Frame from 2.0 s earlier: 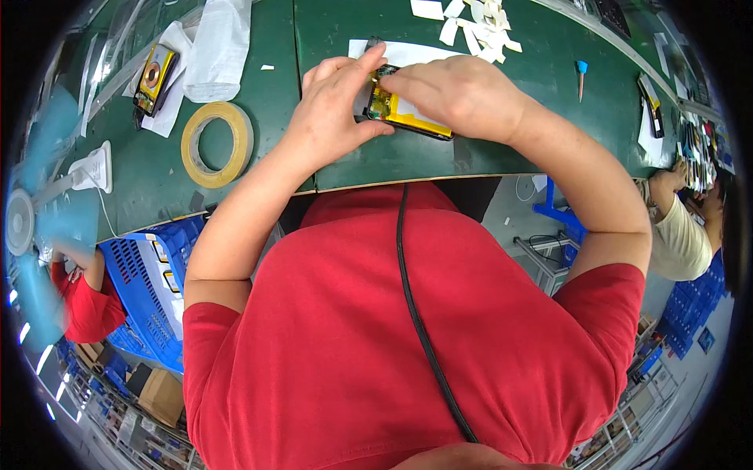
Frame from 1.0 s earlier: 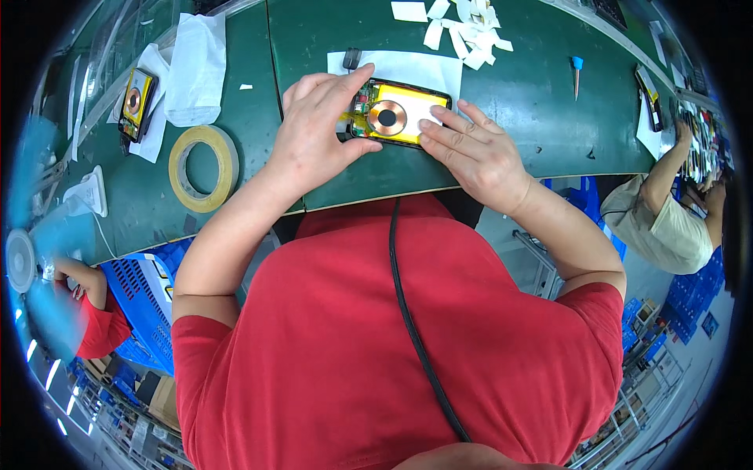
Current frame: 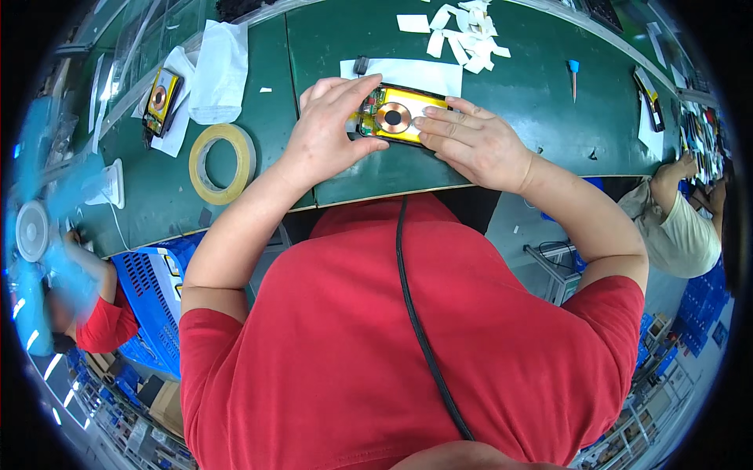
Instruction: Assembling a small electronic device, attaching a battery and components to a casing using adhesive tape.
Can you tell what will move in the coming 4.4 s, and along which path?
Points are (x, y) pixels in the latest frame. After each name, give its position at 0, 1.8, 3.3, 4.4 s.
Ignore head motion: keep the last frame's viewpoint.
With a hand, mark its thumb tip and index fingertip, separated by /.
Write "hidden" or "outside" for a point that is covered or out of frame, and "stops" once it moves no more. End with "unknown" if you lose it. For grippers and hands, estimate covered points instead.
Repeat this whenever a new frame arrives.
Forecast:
left hand: (374, 145)/(380, 76) (350, 117)/(357, 100) (363, 111)/(373, 90) (359, 116)/(367, 93)
right hand: (443, 150)/(424, 138) (403, 129)/(400, 100) (404, 126)/(405, 110) (410, 141)/(411, 98)

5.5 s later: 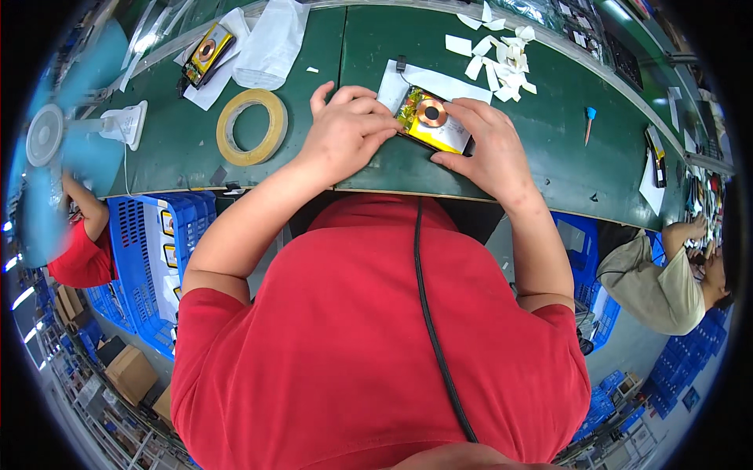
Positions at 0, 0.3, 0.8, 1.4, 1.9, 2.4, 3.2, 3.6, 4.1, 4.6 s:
black device with yellow battery and copper coil: (434, 120) (436, 121) (436, 121) (435, 123) (435, 125) (420, 104) (352, 100) (354, 101) (275, 130) (140, 326)
white protective sheet: (433, 85) (433, 85) (433, 85) (433, 85) (433, 85) (429, 64) (323, 86) (335, 130) (267, 149) (147, 297)
left hand: (389, 135)/(395, 127) (396, 125)/(393, 118) (399, 118)/(394, 113) (394, 113)/(387, 106) (374, 112)/(370, 102) (325, 69)/(371, 75) (308, 115)/(286, 76) (296, 118)/(246, 66) (244, 150)/(248, 129) (146, 315)/(149, 314)
right hand: (440, 156)/(447, 107) (440, 154)/(448, 106) (441, 152)/(447, 106) (440, 155)/(446, 107) (442, 155)/(449, 104) (424, 146)/(451, 89) (367, 139)/(363, 69) (352, 125)/(356, 46) (280, 155)/(262, 78) (321, 130)/(300, 77)

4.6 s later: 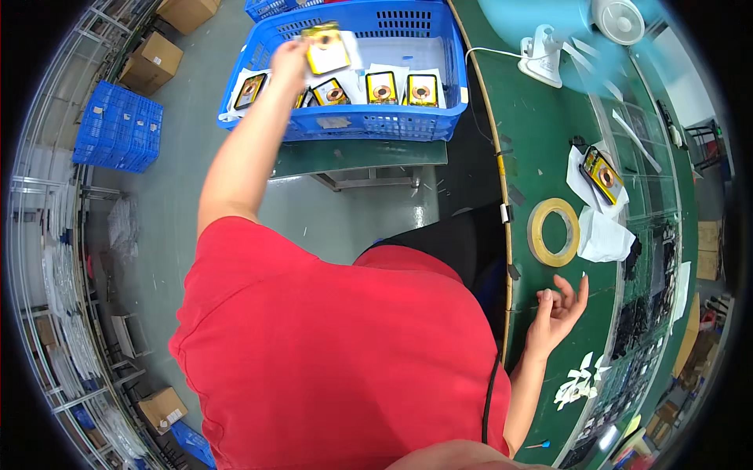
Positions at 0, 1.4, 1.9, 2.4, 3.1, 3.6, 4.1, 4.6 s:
black device with yellow battery and copper coil: (326, 49) (340, 91) (351, 91) (364, 92) (371, 92) stops
white protective sheet: (346, 54) (353, 81) (358, 73) (377, 74) stops
black device with yellow battery and copper coil: (331, 93) hidden hidden hidden (320, 85) (349, 104) (338, 103) (310, 102)
left hand: (303, 41)/(301, 43) (338, 79)/(340, 89) (348, 79)/(352, 89) (360, 82)/(365, 92) (312, 71)/(324, 79) (330, 98)/(335, 106) (337, 102)/(331, 99) (324, 88)/(322, 84)
right hand: (547, 291)/(584, 274) (540, 293)/(546, 283) (538, 292)/(540, 284) (527, 291)/(531, 282) (528, 294)/(532, 285) (530, 295)/(534, 287) (529, 298)/(532, 291) (525, 289)/(531, 282)

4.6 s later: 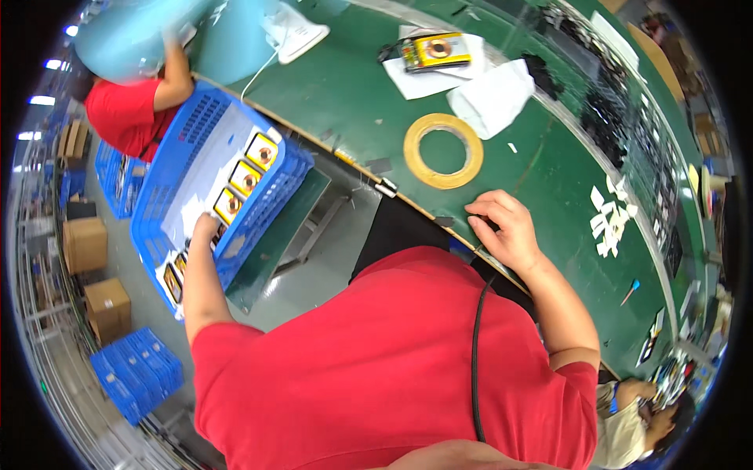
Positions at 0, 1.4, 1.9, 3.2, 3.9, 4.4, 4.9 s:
black device with yellow battery and copper coil: (218, 234) (222, 276) hidden hidden hidden hidden hidden
black device with yellow battery and copper coil: (437, 51) (560, 96) (536, 227) (534, 248) (528, 248) (525, 247) (509, 232)
white protective sheet: (467, 61) (548, 142) (517, 256) (529, 280) stops
left hand: (218, 211)/(215, 208) (495, 151)/(492, 106) (523, 226)/(538, 181) (522, 246)/(549, 215) (536, 224)/(537, 218) (534, 218)/(536, 214) (527, 207)/(529, 206)
right hand: (475, 219)/(475, 209) (539, 130)/(564, 89) (526, 267)/(559, 232) (550, 242)/(556, 231) (547, 245)/(549, 249) (546, 244)/(549, 246) (539, 244)/(540, 244)

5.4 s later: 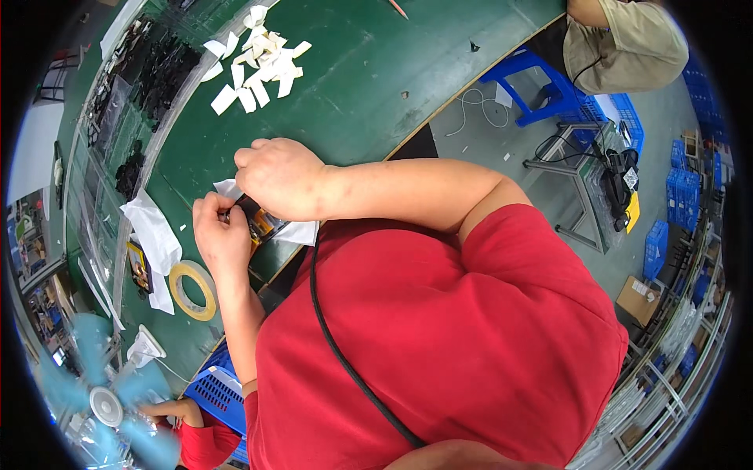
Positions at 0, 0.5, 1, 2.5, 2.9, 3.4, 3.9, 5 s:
white paper sleeve: (504, 96) (504, 96) (504, 96) (504, 96) (504, 92) (504, 108) (401, 101) (432, 69)
white paper sleeve: hidden hidden hidden (411, 94) (411, 94) (411, 94) (403, 93) (423, 75)
left hand: (233, 209)/(229, 208) (237, 205)/(231, 207) (246, 196)/(242, 193) (451, 49)/outside (431, 50)/outside (444, 55)/outside (435, 38)/outside (448, 65)/(497, 27)
right hand: (261, 192)/(260, 187) (260, 196)/(261, 193) (257, 194)/(252, 187) (476, 111)/(482, 113) (483, 98)/(492, 100) (488, 108)/(488, 113) (402, 103)/(399, 100) (425, 83)/(425, 81)

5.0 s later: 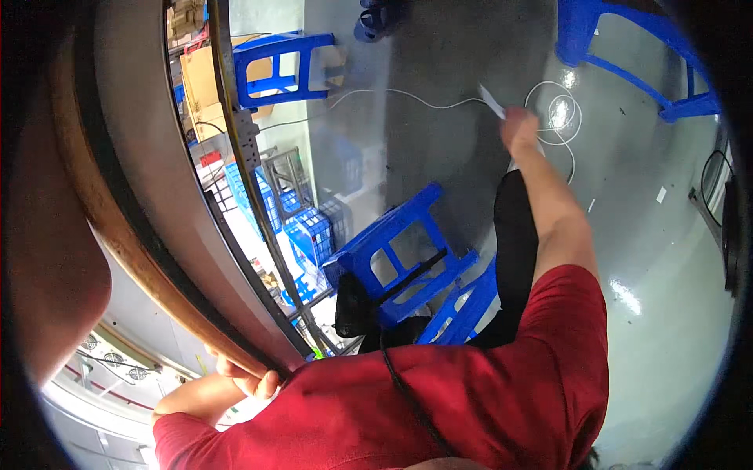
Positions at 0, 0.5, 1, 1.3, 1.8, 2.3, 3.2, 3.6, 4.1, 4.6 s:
white paper sleeve: (492, 101) (496, 130) (500, 186) (500, 246) (262, 461) (250, 335) (258, 371) stops
white paper sleeve: (495, 106) (501, 134) (508, 189) (510, 250) (261, 469) (235, 322) (226, 379) (224, 402) stops
white charger with cable: hidden hidden hidden (527, 215) (257, 411) (263, 383) (223, 376) (210, 373) (218, 391) (237, 414)
left hand: (284, 360)/(234, 365) (284, 374)/(237, 334) (285, 357)/(233, 328) (290, 339)/(244, 310) (257, 413)/(256, 400) (261, 386)/(264, 377) (228, 377)/(221, 362) (216, 377)/(209, 365) (225, 388)/(218, 375) (233, 411)/(226, 402)
right hand: (503, 119)/(504, 112) (253, 148)/(257, 140) (294, 143)/(286, 137) (493, 252)/(496, 235) (272, 444)/(240, 425) (242, 325)/(229, 303) (271, 410)/(270, 407) (258, 402)/(261, 399) (228, 415)/(228, 414) (209, 404)/(210, 402)

